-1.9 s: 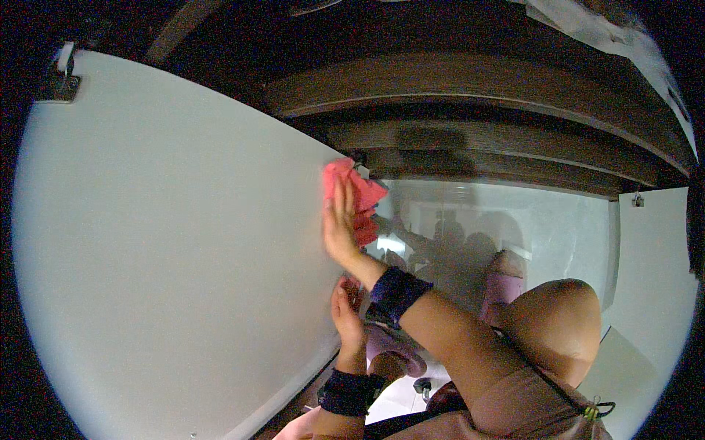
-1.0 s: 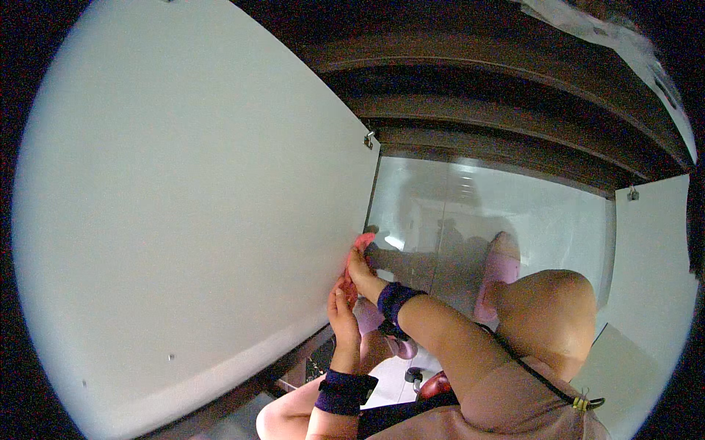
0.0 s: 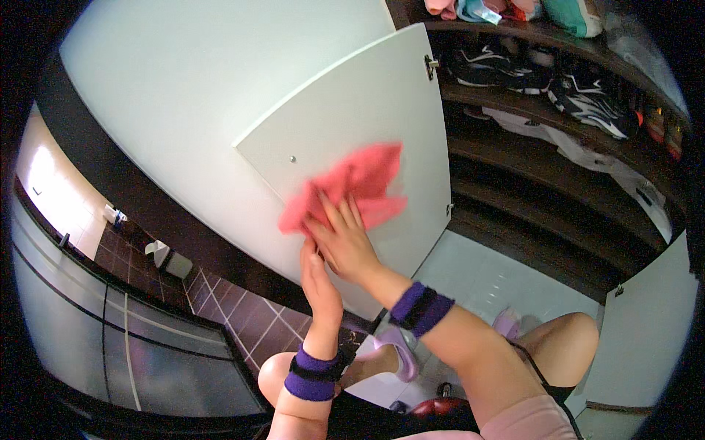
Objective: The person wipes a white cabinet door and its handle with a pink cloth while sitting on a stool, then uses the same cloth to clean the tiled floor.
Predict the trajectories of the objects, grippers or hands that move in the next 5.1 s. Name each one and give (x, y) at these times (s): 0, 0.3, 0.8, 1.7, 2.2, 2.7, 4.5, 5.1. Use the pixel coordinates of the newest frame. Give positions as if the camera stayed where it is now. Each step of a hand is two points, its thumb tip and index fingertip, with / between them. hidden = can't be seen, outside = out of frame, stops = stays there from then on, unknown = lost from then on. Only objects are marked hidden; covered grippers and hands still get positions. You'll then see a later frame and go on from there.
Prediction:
pink cloth: (347, 187) (360, 220) (325, 184) (294, 136) (433, 73) (329, 131) (354, 118) (321, 208)
white cabinet door with black handle: (363, 165) (372, 160) (379, 148) (388, 145) (354, 153) (362, 169) (360, 170) (369, 174)
left hand: (316, 252)/(316, 229) (332, 254)/(326, 232) (343, 267)/(333, 244) (334, 264)/(326, 237) (335, 272)/(317, 244) (309, 265)/(314, 237) (330, 282)/(328, 259) (326, 322)/(322, 298)
right hand: (325, 244)/(316, 221) (344, 260)/(339, 240) (301, 232)/(290, 214) (276, 179)/(271, 141) (407, 59)/(422, 51) (294, 166)/(300, 128) (311, 139)/(324, 106) (312, 240)/(308, 213)

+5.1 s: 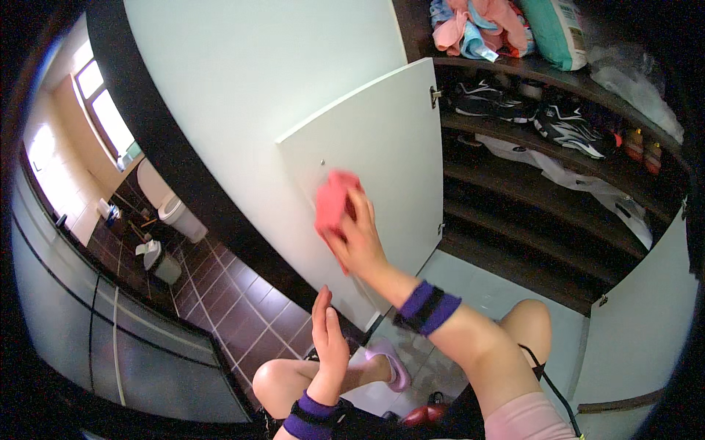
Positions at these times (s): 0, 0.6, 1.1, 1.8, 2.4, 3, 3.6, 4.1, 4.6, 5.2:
pink cloth: (336, 206) (362, 252) (344, 210) (356, 218) (365, 204) (411, 265) (408, 215) (428, 204) (409, 299) (417, 231)
white cabinet door with black handle: (374, 176) (374, 176) (365, 178) (366, 171) (371, 164) (351, 178) (349, 177) (354, 176) (364, 204) (361, 187)
right hand: (325, 234)/(325, 209) (348, 268)/(353, 251) (315, 235)/(318, 210) (322, 256)/(325, 229) (341, 234)/(349, 208) (403, 262)/(408, 263) (381, 226)/(392, 213) (411, 201)/(424, 195) (409, 292)/(412, 295) (404, 239)/(412, 231)

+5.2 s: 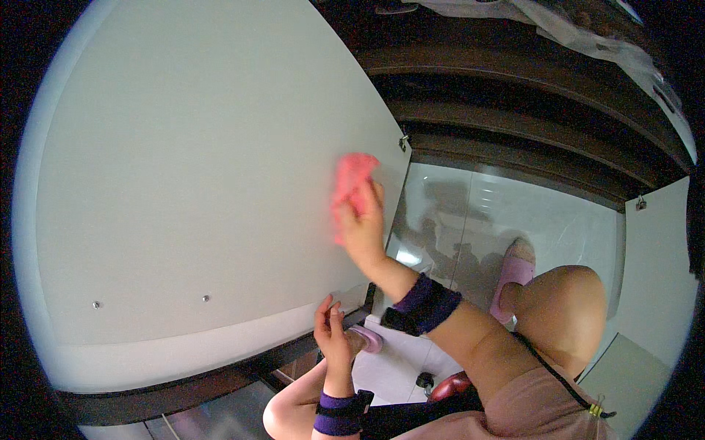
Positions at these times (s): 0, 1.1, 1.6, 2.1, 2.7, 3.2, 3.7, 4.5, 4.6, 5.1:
pink cloth: (354, 187) (327, 246) (388, 267) (385, 263) (369, 286) (408, 269) (386, 304) (432, 279) (449, 277) (571, 217)
white cabinet door with black handle: (231, 170) (239, 191) (245, 224) (251, 222) (253, 229) (266, 220) (248, 228) (266, 145) (302, 122) (464, 101)
left hand: (334, 309)/(330, 297) (304, 337)/(301, 317) (318, 366)/(300, 345) (314, 348)/(303, 327) (306, 359)/(305, 332) (317, 355)/(315, 327) (309, 351)/(303, 331) (407, 316)/(400, 297) (436, 316)/(428, 289) (510, 297)/(503, 247)
right hand: (338, 210)/(345, 190) (294, 277)/(300, 259) (376, 260)/(380, 259) (369, 271)/(371, 262) (356, 295)/(365, 276) (408, 265)/(412, 259) (385, 300)/(381, 291) (426, 260)/(417, 254) (449, 265)/(436, 260) (574, 213)/(556, 191)

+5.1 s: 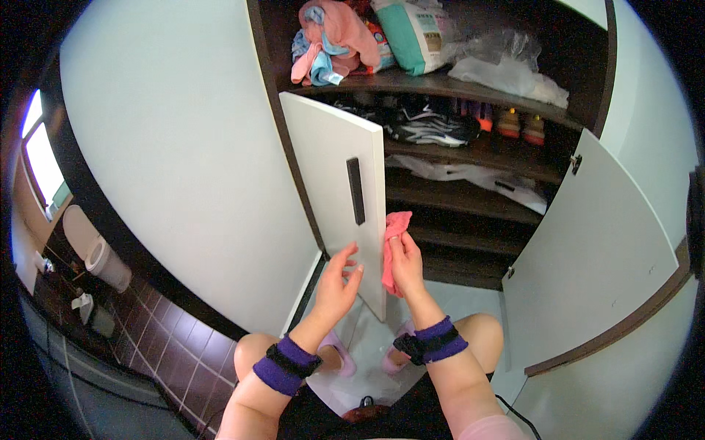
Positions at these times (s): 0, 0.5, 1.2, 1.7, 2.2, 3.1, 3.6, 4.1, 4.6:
pink cloth: (394, 244) (419, 154) (442, 175) (442, 182) (441, 147) (430, 230) (422, 261) (416, 285) (398, 315)
white cabinet door with black handle: (339, 192) (350, 186) (370, 178) (365, 176) (362, 173) (369, 169) (366, 156) (372, 162) (366, 161)
left hand: (361, 268)/(355, 245) (381, 194)/(369, 201) (411, 184)/(403, 188) (411, 180)/(401, 184) (409, 175)/(399, 180) (416, 172)/(405, 178) (418, 160)/(406, 169) (423, 151)/(416, 157) (415, 150)/(408, 157)
right hand: (392, 239)/(387, 235) (404, 171)/(407, 161) (430, 185)/(434, 179) (438, 191)/(440, 184) (428, 159)/(434, 149) (420, 234)/(426, 227) (414, 265)/(420, 261) (409, 288)/(412, 285) (395, 306)/(397, 310)

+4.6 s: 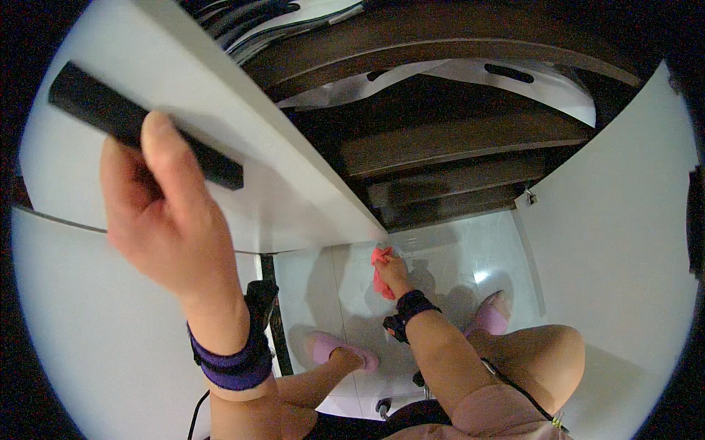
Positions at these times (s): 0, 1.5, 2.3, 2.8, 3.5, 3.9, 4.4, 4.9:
pink cloth: (381, 269) (352, 352) (141, 131) (293, 163) (240, 150) (215, 117) (147, 112) (87, 112)
white cabinet door with black handle: (176, 148) (178, 168) (178, 168) (172, 148) (170, 145) (172, 144) (177, 166) (181, 157)
left hand: (159, 119)/(170, 140) (318, 328)/(358, 302) (138, 146)/(138, 137) (288, 177)/(269, 164) (240, 138)/(230, 140) (218, 114)/(202, 124) (164, 136)/(144, 101) (96, 124)/(70, 102)
right hand: (373, 262)/(378, 261) (379, 373)/(356, 372) (325, 163)/(324, 78) (331, 174)/(305, 98) (328, 188)/(308, 96) (325, 187)/(309, 95) (335, 180)/(315, 92) (348, 173)/(331, 82)

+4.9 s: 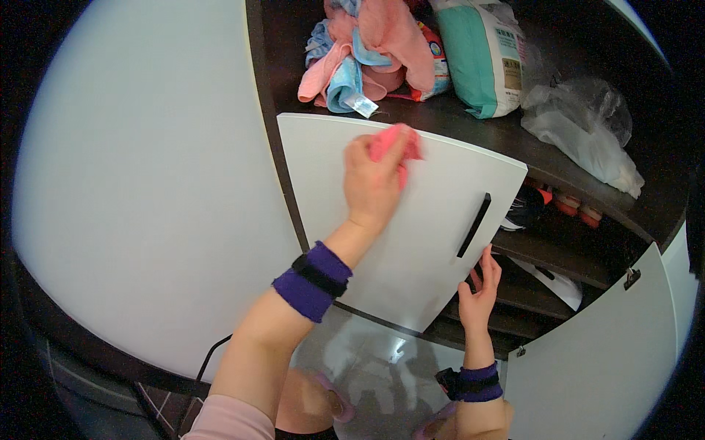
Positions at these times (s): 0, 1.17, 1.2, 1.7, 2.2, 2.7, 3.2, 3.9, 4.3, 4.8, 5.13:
pink cloth: (395, 150) (464, 344) (467, 349) (491, 380) (531, 406) (569, 402) (573, 405) outside (473, 387) (473, 392) (483, 350)
white cabinet door with black handle: (604, 354) (604, 354) (601, 359) (598, 348) (598, 367) (613, 363) (617, 361) (606, 357) (557, 315) (564, 306) (564, 306)
left hand: (387, 159)/(394, 129) (472, 328)/(479, 323) (478, 334)/(485, 328) (505, 370)/(513, 359) (540, 400)/(542, 397) (577, 395)/(573, 383) (583, 400)/(581, 387) outside/(559, 429) (490, 385)/(488, 363) (479, 372)/(487, 355) (480, 351)/(484, 323)
right hand: (464, 288)/(487, 250) (535, 435)/(554, 430) outside/(552, 437) (539, 437)/(559, 432) outside outside outside outside (459, 422)/(472, 405) (464, 415)/(496, 384) (477, 368)/(498, 346)

